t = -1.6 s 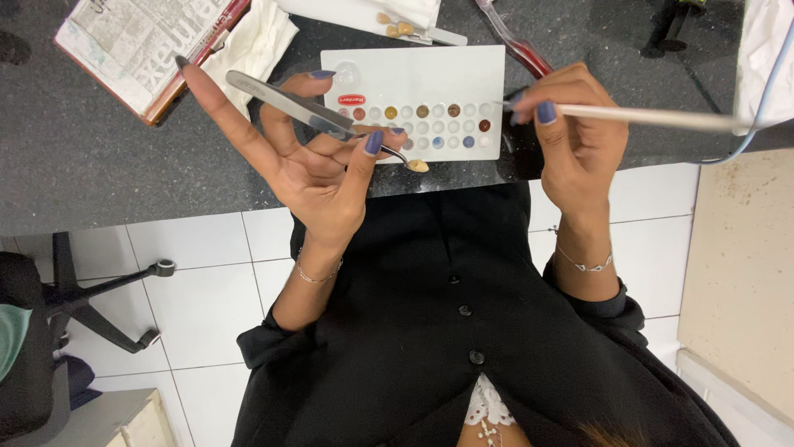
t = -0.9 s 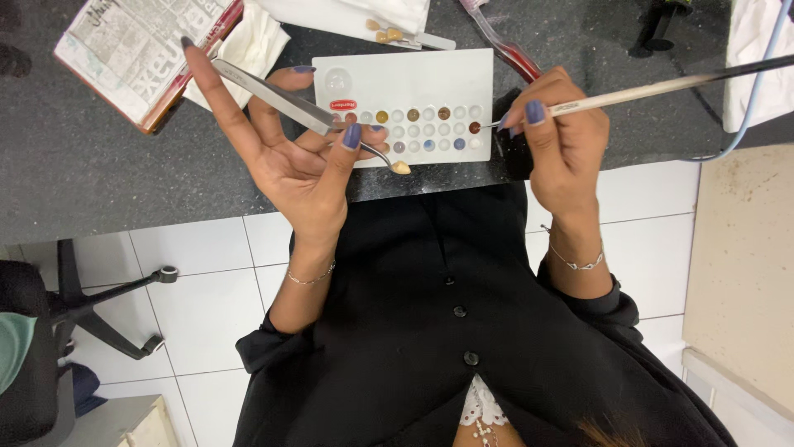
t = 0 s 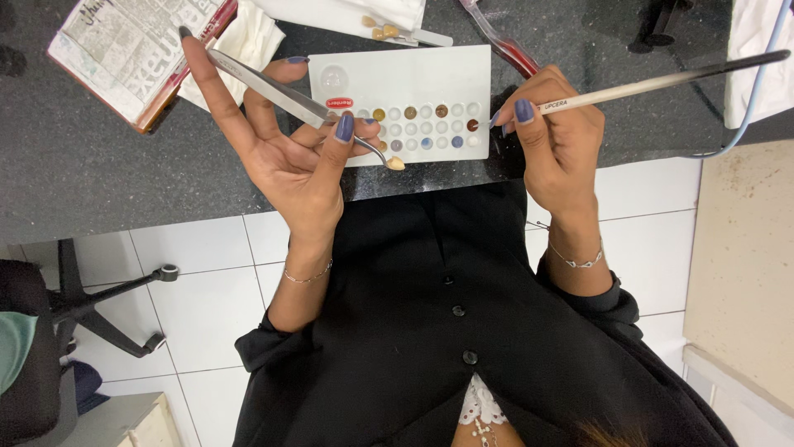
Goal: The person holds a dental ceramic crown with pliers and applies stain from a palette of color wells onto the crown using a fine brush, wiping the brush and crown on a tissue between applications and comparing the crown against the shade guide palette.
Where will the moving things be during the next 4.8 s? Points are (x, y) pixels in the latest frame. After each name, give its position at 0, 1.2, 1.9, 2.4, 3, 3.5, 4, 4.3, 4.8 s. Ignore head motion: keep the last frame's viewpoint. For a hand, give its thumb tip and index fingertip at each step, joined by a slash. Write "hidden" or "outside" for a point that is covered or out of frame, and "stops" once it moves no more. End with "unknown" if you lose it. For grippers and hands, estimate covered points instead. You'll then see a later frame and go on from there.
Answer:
curved metal tweezers: (299, 104) (322, 96) (341, 102) stops
ceramic dental crown: (396, 164) (413, 165) (421, 167) stops
fine white-handled brush: (633, 88) (607, 149) (581, 215) (579, 211) (575, 212) (585, 213) (589, 211) stops
left hand: (339, 117)/(192, 69) (361, 118)/(243, 60) (372, 115)/(259, 57) stops
right hand: (516, 102)/(503, 119) (579, 152)/(557, 136) (530, 227)/(512, 194) (521, 218)/(508, 189) (521, 219)/(505, 193) (531, 227)/(515, 195) stops

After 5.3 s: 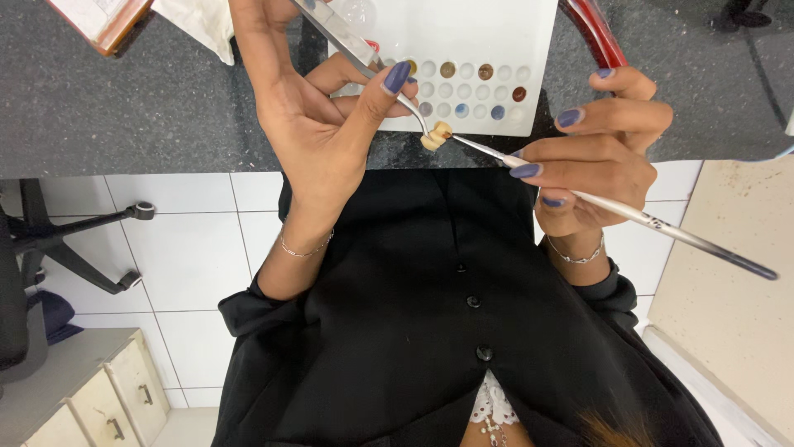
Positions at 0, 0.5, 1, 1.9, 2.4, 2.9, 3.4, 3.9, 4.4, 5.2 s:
right hand: (547, 213)/(528, 177) (547, 208)/(532, 174) (555, 211)/(538, 175) (560, 225)/(539, 180) (553, 226)/(535, 182) (533, 220)/(519, 179) (547, 223)/(530, 180) (541, 220)/(526, 178) (541, 212)/(524, 173) (533, 206)/(522, 169)

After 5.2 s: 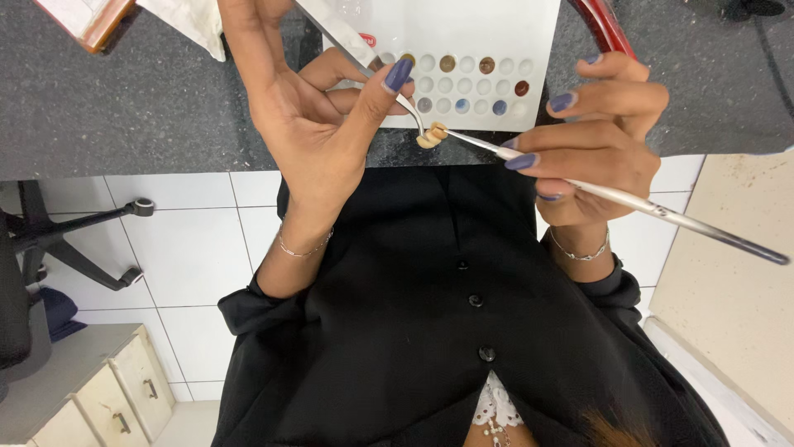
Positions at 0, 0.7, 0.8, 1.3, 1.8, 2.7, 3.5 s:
curved metal tweezers: (351, 42) (353, 45) (353, 46) (347, 39) (339, 36) (252, 119) (271, 119)
ceramic dental crown: (432, 135) (431, 138) (432, 139) (429, 133) (427, 133) (394, 161) hidden
fine white-handled brush: (615, 195) (627, 197) (625, 197) (630, 190) (639, 187) (373, 7) (505, 125)
crumpled white tissue: (189, 17) (189, 17) (189, 17) (189, 17) (189, 17) outside (399, 154)
left hand: (384, 65)/outside (387, 70)/outside (384, 72)/outside (381, 71)/outside (383, 63)/outside (294, 126)/(227, 67) (332, 96)/(270, 93)
right hand: (536, 204)/(525, 165) (541, 209)/(528, 169) (538, 207)/(526, 167) (544, 201)/(522, 163) (551, 192)/(530, 156) outside (434, 159)/(476, 150)

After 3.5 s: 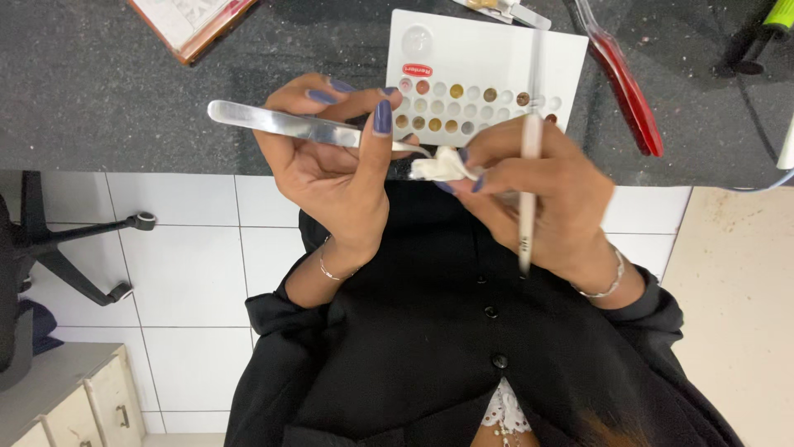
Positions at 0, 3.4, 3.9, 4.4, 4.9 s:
curved metal tweezers: (323, 132) hidden hidden hidden (313, 166)
fine white-handled brush: (531, 149) (676, 119) (670, 117) (668, 112) (515, 147)
crumpled white tissue: (443, 166) (615, 129) (608, 128) (618, 118) (464, 176)
right hand: (463, 178)/(505, 169) (618, 112)/(640, 106) (610, 107)/(634, 104) (616, 95)/(630, 62) (452, 158)/(459, 116)

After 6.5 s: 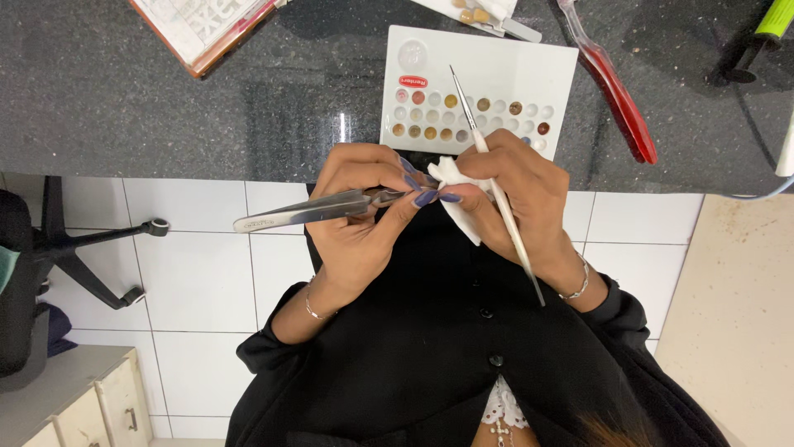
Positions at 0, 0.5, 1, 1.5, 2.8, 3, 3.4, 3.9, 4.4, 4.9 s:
curved metal tweezers: (340, 207) (343, 195) (359, 206) (364, 232) (385, 218) (387, 204) (378, 201) (362, 214) (383, 231) (402, 235)
ceramic dental crown: hidden hidden (462, 167) hidden (486, 209) (478, 217) (464, 201) (456, 207) (480, 218) (490, 224)
fine white-handled brush: (495, 186) (500, 187) (522, 183) (503, 201) (587, 148) (693, 130) (728, 122) (765, 101) (788, 24) hidden
crumpled white tissue: (459, 190) (459, 198) (473, 185) (459, 208) (565, 131) (716, 59) (749, 14) (653, 12) stops
left hand: (424, 196)/(405, 181) (429, 191)/(410, 179) (425, 190)/(417, 180) (435, 219)/(445, 196) (444, 212)/(443, 208) (434, 198)/(437, 206) (423, 190)/(431, 168) (414, 196)/(416, 186) (451, 217)/(451, 195) (468, 228)/(475, 209)
right hand: (444, 192)/(460, 171) (450, 191)/(465, 168) (479, 161)/(465, 153) (456, 193)/(466, 172) (563, 141)/(582, 99) (638, 119)/(731, 85) (714, 107)/(775, 76) (761, 88)/(742, 64) (708, 9)/(719, 15) unknown

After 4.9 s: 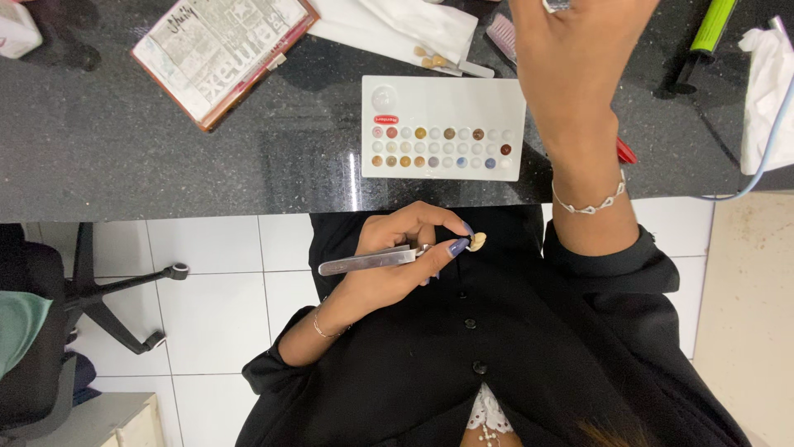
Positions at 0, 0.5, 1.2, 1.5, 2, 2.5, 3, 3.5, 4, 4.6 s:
curved metal tweezers: (396, 257) (392, 253) (394, 232) (380, 238) (382, 217) (376, 217) (377, 215) (379, 219) (373, 241) (388, 242)
ceramic dental crown: (478, 241) (474, 237) (462, 167) (419, 156) (424, 140) (418, 136) (411, 135) (413, 141) (425, 168) (477, 223)
fine white-handled brush: hidden hidden hidden (649, 47) (599, 123) (622, 127) (610, 127) (602, 138) (685, 137) (508, 180)
left hand: (457, 246)/(462, 228) (451, 240)/(457, 225) (432, 225)/(446, 201) (420, 242)/(411, 192) (408, 201)/(414, 176) (404, 197)/(409, 173) (402, 197)/(405, 173) (407, 206)/(407, 183) (411, 226)/(409, 207) (421, 244)/(438, 241)

